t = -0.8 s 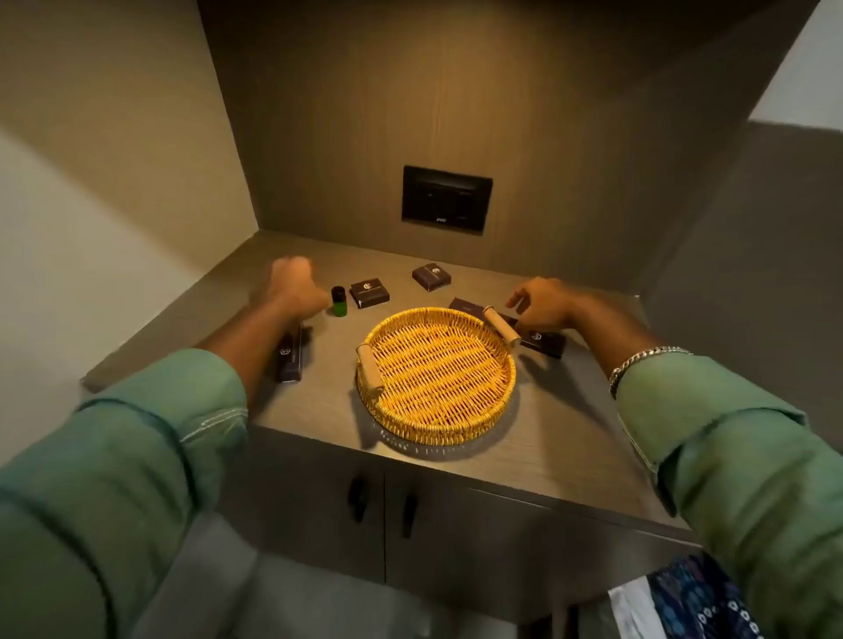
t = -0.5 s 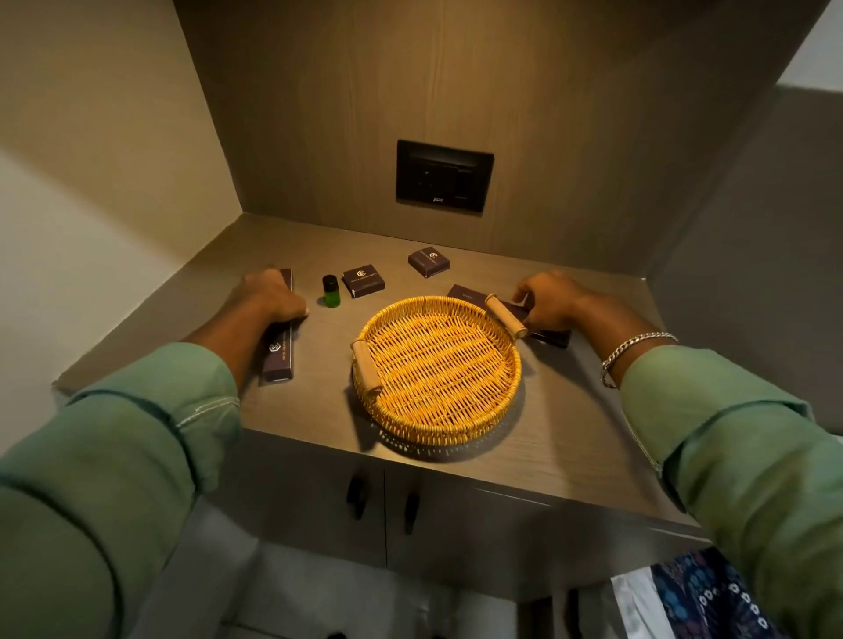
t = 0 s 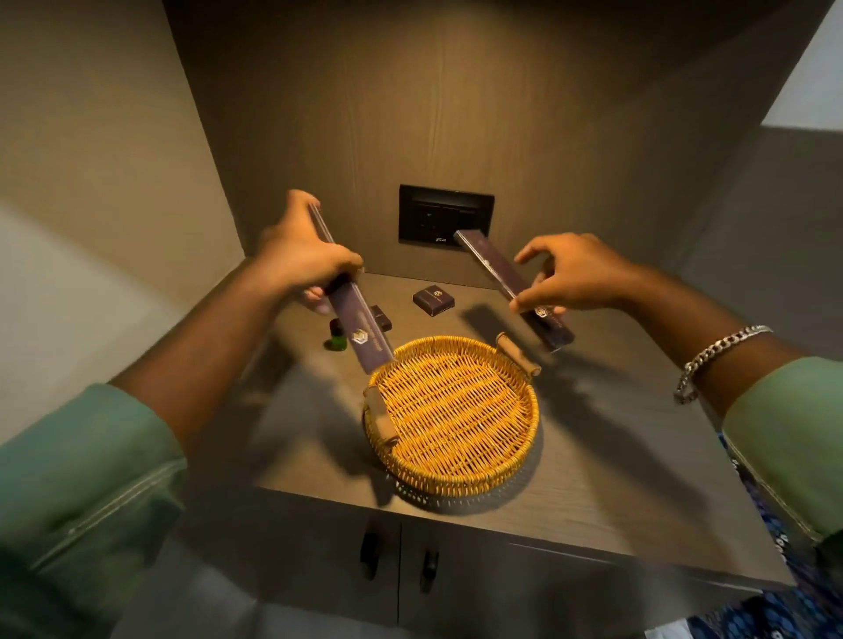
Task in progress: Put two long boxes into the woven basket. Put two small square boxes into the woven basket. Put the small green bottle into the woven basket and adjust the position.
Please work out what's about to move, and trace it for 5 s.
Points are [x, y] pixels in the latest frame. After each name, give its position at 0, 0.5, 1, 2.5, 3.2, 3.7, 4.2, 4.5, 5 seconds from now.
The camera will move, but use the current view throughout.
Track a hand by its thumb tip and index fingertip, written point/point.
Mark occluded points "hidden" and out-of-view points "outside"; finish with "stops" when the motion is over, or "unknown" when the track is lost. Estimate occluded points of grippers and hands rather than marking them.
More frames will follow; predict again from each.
long dark brown box: [348, 292] [406, 397] [401, 407] [393, 386] stops
long dark brown box: [512, 286] [469, 366] [478, 373] [484, 383] stops
small square brown box: [379, 319] [379, 319] [379, 319] [472, 416] [481, 453] stops
small square brown box: [433, 299] [433, 299] [433, 299] [452, 285] [444, 398] [451, 406] stops
small green bottle with black cap: [337, 335] [337, 335] [337, 335] [337, 335] [337, 335] [338, 336] [380, 255] [443, 352] [433, 366]
left hand: [358, 265]/[324, 210] [424, 357]/[384, 318] [422, 342]/[378, 313] [480, 435]/[460, 411] [461, 423]/[454, 402] [346, 336]/[335, 305] [408, 268]/[395, 249] [461, 367]/[451, 348] [456, 369]/[442, 335]
right hand: [511, 305]/[514, 260] [470, 386]/[470, 360] [474, 384]/[477, 369] [452, 312]/[452, 280] [459, 429]/[438, 392] [479, 381]/[466, 350] [522, 374]/[514, 361] stops

